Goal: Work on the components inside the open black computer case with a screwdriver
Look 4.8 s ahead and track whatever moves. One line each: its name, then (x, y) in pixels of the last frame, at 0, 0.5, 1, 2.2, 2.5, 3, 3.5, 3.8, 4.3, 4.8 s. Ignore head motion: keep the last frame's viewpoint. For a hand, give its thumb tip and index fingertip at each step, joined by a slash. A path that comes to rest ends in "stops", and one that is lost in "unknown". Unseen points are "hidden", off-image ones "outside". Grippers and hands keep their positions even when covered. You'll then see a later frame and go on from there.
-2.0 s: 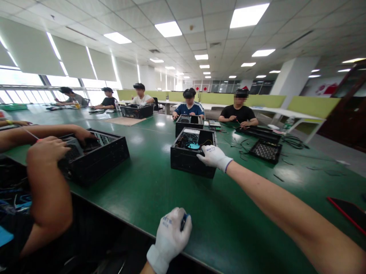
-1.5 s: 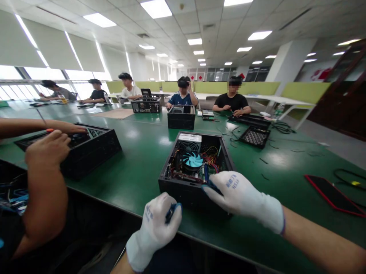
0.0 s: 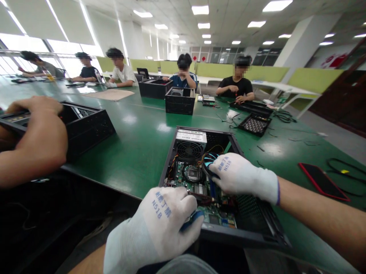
black computer case with green motherboard: (209, 186) (211, 186) (213, 186) (201, 193) stops
CPU cooler with turquoise fan: (212, 163) (213, 153) (221, 152) (219, 152) (219, 152) (219, 153) (218, 153) stops
left hand: (198, 214)/(187, 220) (199, 214)/(189, 218) (197, 206)/(196, 202) (193, 177)/(195, 167) (193, 177)/(194, 170) (195, 176)/(198, 169) (198, 176)/(198, 169) (197, 176)/(199, 168) (196, 178)/(196, 169) (196, 179)/(197, 168)
right hand: (212, 177)/(217, 177) (216, 158)/(216, 158) (215, 154)/(221, 152) (215, 153)/(218, 148) stops

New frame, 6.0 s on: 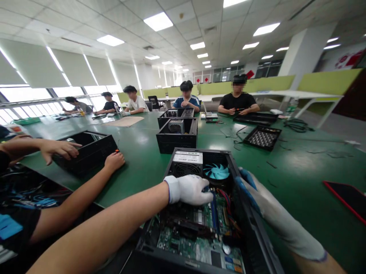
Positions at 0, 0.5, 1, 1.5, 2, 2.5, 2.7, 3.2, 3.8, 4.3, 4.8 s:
black computer case with green motherboard: (197, 215) (169, 195) (119, 179) (88, 158) stops
black computer case with dark motherboard: (177, 136) (177, 136) (177, 136) (174, 136) (174, 148) (182, 181) (185, 198) (195, 205) (192, 207) stops
left hand: (212, 195)/(205, 194) (174, 227)/(171, 222) (156, 200)/(158, 203) (169, 205)/(169, 208) (169, 204)/(169, 207) (168, 221)/(167, 223) (171, 223)/(168, 225) (181, 230)/(173, 235) stops

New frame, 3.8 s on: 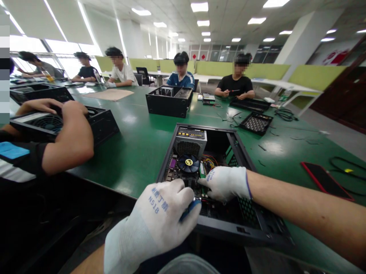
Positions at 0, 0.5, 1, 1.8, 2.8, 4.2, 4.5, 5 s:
right hand: (211, 193)/(201, 184) (209, 193)/(201, 185) (207, 191)/(209, 187) (210, 189)/(216, 189) (221, 178)/(223, 180) (216, 152)/(213, 149) (217, 151)/(214, 149) (199, 147)/(203, 143)

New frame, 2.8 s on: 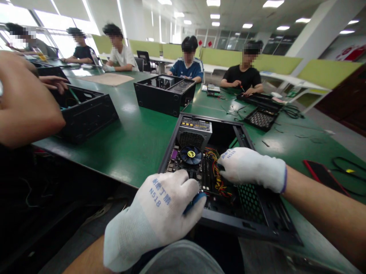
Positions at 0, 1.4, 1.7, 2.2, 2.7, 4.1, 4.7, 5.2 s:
black computer case with dark motherboard: (216, 175) (216, 175) (216, 175) (216, 175) (217, 175) (221, 178) (208, 182) (208, 182)
dark CPU fan with yellow logo: (191, 155) (191, 155) (191, 155) (191, 155) (189, 155) (231, 146) stops
left hand: (201, 196)/(193, 199) (199, 195)/(192, 200) (200, 195)/(191, 201) (200, 196)/(191, 200) (200, 195)/(190, 200) (200, 187)/(200, 188) (193, 169)/(198, 160) (191, 165)/(195, 156)
right hand: (224, 172)/(225, 174) (220, 145)/(216, 142) (221, 144)/(218, 142) (204, 138)/(208, 135) (196, 165)/(195, 164) (223, 147)/(224, 145) (223, 145)/(224, 139) (225, 148)/(225, 141)

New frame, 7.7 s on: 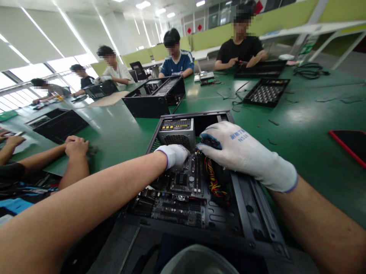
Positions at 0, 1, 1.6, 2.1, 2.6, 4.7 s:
black computer case with dark motherboard: (199, 184) (179, 171) (125, 152) (81, 140) stops
dark CPU fan with yellow logo: (210, 140) (195, 146) hidden hidden hidden hidden
black computer case with blue motherboard: (155, 97) (155, 97) (155, 97) (153, 100) (157, 100) (188, 178)
left hand: (183, 169)/(187, 160) (167, 204)/(164, 199) (146, 198)/(151, 191) (150, 177)/(152, 176) (147, 175)/(150, 176) (158, 220)/(146, 230)
right hand: (200, 147)/(202, 138) (221, 150)/(217, 130) (133, 138)/(135, 132) (150, 115)/(151, 107) (159, 103)/(160, 97) (208, 189)/(215, 169)

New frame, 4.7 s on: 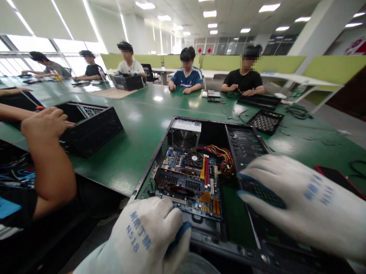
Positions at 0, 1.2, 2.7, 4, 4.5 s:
black computer case with blue motherboard: (206, 186) (214, 191) (208, 195) stops
black CPU fan with silver heatsink: (196, 161) (204, 125) (208, 127) (206, 129) (205, 131)
left hand: (187, 223)/(175, 232) (187, 213)/(182, 218) unknown
right hand: (239, 199)/(238, 182) (199, 130)/(211, 122) (199, 129)/(211, 124) (197, 133)/(210, 127) (198, 135)/(210, 129)

